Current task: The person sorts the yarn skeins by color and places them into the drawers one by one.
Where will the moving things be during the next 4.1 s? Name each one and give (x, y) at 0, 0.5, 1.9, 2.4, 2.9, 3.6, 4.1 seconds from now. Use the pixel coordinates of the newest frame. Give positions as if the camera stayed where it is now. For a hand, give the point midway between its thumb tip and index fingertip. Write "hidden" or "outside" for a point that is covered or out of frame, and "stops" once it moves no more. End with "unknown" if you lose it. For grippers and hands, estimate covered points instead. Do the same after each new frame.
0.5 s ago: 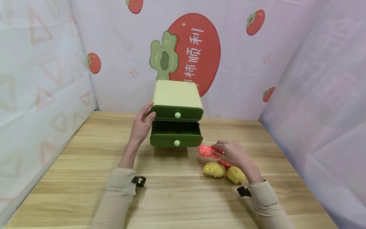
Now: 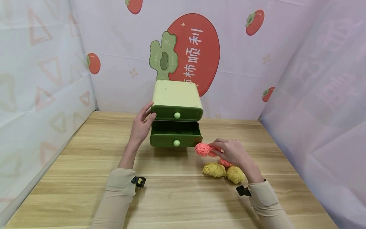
coral pink yarn skein: (205, 150) (202, 146) (181, 128) (173, 126) (167, 127) (170, 131) (172, 131)
right hand: (210, 151) (207, 148) (186, 128) (177, 126) (171, 126) (168, 128) (174, 129)

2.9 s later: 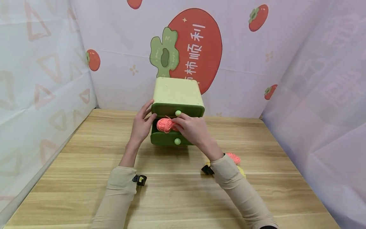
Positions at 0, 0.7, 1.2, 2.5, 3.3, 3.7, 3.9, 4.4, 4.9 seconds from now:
coral pink yarn skein: (168, 125) (171, 130) (173, 130) (177, 130) stops
right hand: (172, 124) (169, 126) (175, 127) (200, 142) (212, 146) (220, 152) (224, 155) (226, 157) (225, 158)

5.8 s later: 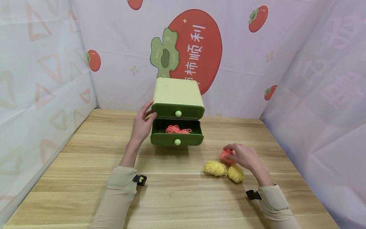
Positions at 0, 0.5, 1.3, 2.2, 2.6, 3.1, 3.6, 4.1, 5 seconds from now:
coral pink yarn skein: (229, 156) (225, 148) (215, 139) (207, 130) (198, 127) (192, 126) (190, 126) (186, 126) (185, 125)
right hand: (225, 155) (221, 149) (211, 139) (202, 129) (194, 126) (189, 125) (189, 124) (192, 127) (177, 145)

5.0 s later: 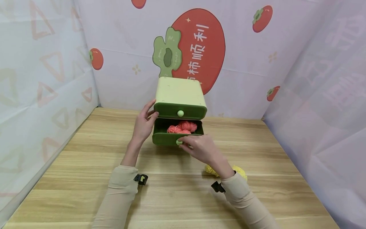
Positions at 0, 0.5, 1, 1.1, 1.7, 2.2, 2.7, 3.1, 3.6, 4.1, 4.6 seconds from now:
green middle drawer with round knob: (178, 136) (178, 136) (178, 136) (178, 135) (178, 130) (178, 126) stops
right hand: (179, 145) (177, 144) (177, 143) (177, 143) (177, 137) (177, 131) (176, 128) (179, 131) (187, 141) (196, 150) (202, 158)

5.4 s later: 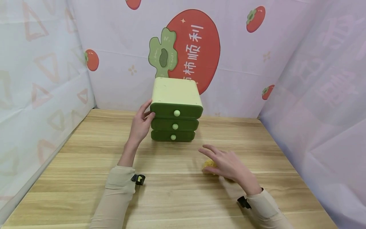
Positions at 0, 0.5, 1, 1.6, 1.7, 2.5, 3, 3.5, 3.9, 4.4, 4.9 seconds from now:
green bottom drawer with round knob: (173, 136) (173, 136) (173, 136) (173, 136) (173, 136) (172, 136) (173, 141) (173, 142) (172, 142) (172, 144) (173, 147)
right hand: (201, 160) (185, 151) (178, 143) (173, 139) (173, 139) (173, 138) (172, 144) (172, 144) (171, 146) (172, 152) (174, 159)

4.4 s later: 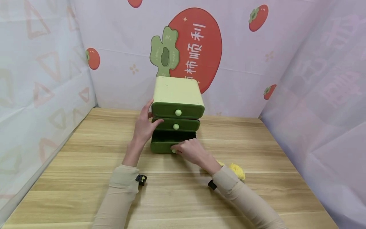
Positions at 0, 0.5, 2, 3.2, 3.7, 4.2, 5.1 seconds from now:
yellow yarn skein: (219, 163) (219, 163) (219, 163) (214, 166) (215, 165) (211, 158) (189, 143)
left hand: (158, 110) (158, 110) (157, 109) (155, 106) (156, 105) (155, 104) (154, 103)
right hand: (173, 151) (175, 158) (204, 159) (214, 167) (215, 166) (211, 159) (190, 145)

